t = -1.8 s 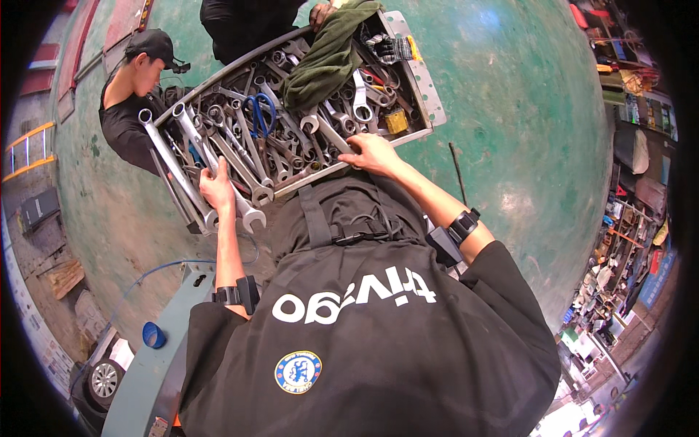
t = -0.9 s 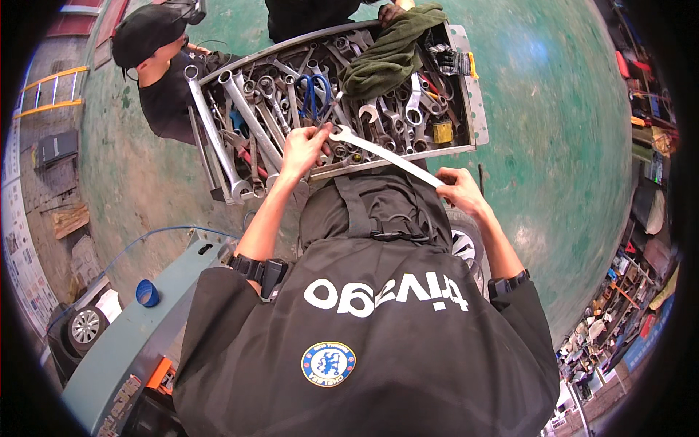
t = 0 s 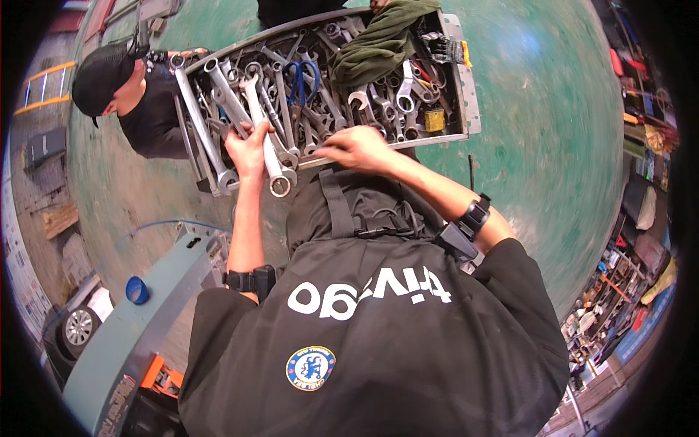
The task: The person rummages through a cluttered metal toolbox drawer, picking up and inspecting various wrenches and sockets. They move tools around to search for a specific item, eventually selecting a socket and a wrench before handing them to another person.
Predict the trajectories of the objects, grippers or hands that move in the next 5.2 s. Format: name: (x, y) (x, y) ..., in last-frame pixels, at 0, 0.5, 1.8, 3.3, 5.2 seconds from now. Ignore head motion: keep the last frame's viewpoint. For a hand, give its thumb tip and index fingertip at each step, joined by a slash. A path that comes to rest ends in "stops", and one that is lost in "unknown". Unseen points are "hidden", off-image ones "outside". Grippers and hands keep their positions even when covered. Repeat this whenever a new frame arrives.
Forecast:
long shiny combination wrench: (263, 131) (262, 129) (248, 115) stops
slim combination wrench: hidden hidden (310, 119) (316, 109) (253, 131)
medium open-jaw steel wrench: hidden hidden (298, 104) (354, 111) (332, 106)
left hand: (266, 119)/(252, 127) (269, 120)/(255, 135) (310, 106)/(321, 111) (318, 122)/(317, 132) (260, 134)/(255, 147)
right hand: (320, 156)/(329, 147) (400, 128)/(409, 127) (329, 162)/(329, 157) (366, 147)/(367, 150) (373, 138)/(381, 141)

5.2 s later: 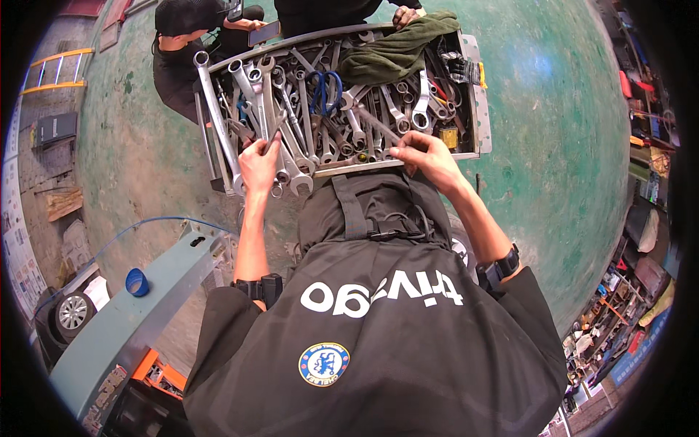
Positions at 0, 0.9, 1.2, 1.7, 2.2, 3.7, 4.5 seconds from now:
slim combination wrench: (273, 135) (255, 117) (266, 124) (331, 126) (313, 140) (287, 121) (381, 113)
left hand: (280, 139)/(273, 151) (262, 123)/(249, 118) (272, 127)/(258, 129) (333, 138)/(325, 142) (316, 152)/(318, 161) (296, 127)/(291, 124) (390, 121)/(377, 127)
right hand: (392, 151)/(398, 155) (377, 148)/(388, 142) (368, 141)/(376, 136) (373, 148)/(381, 146) (364, 125)/(365, 126) (422, 142)/(427, 136) (394, 140)/(397, 137)

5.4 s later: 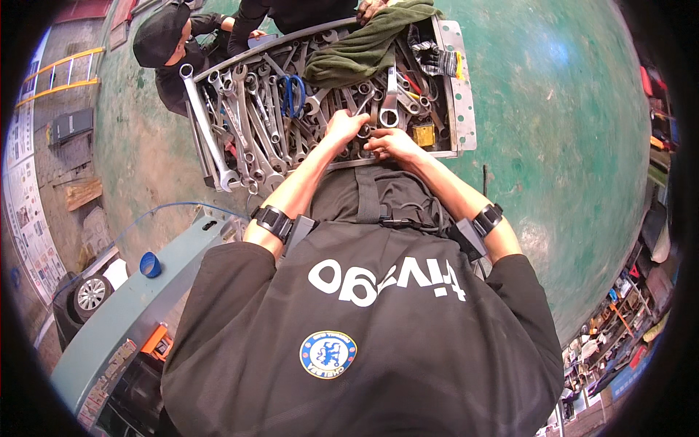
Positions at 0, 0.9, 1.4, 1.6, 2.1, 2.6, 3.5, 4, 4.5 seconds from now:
slim combination wrench: (360, 106) (330, 106) (321, 141) (315, 159) (313, 166) hidden hidden hidden hidden
medium open-jaw steel wrench: (318, 115) (313, 105) (305, 132) (303, 146) (299, 161) (263, 163) (455, 274) (426, 336) (343, 328)
left hand: (364, 117)/(354, 122) (325, 117)/(325, 119) (305, 167)/(305, 174) (299, 189)/(295, 194) (299, 202)/(296, 208) (283, 139)/(273, 141) (449, 289)/(453, 278) (444, 294)/(443, 290) (358, 323)/(359, 315)
right hand: (367, 145)/(365, 136) (402, 138)/(398, 136) (393, 120)/(392, 116) (372, 113)/(373, 109) (343, 142)/(344, 141) (380, 146)/(378, 147) (440, 234)/(435, 232) (397, 343)/(402, 339) (345, 309)/(347, 306)

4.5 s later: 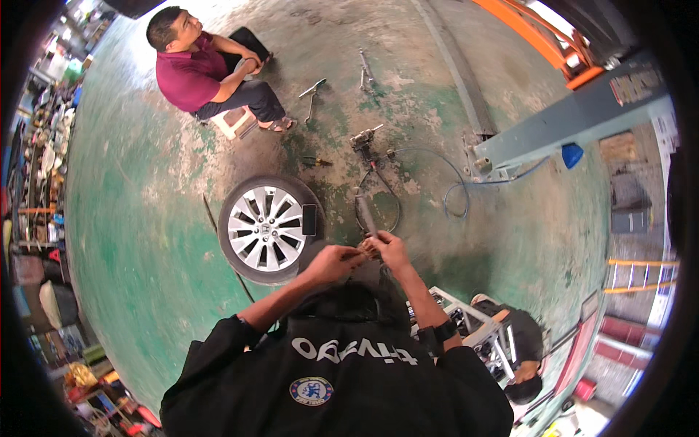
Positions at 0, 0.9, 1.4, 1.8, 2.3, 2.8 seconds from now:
medium open-jaw steel wrench: (368, 222) (390, 155) (380, 184) (385, 159) (357, 69) outside
left hand: (358, 259)/(357, 258) (294, 222)/(293, 227) (288, 224)/(289, 229) (282, 200)/(281, 204) (292, 166)/(291, 173) (274, 4)/(272, 6)
right hand: (371, 239)/(368, 236) (399, 165)/(401, 169) (386, 190)/(388, 194) (384, 166)/(383, 170) (362, 73)/(360, 77) outside

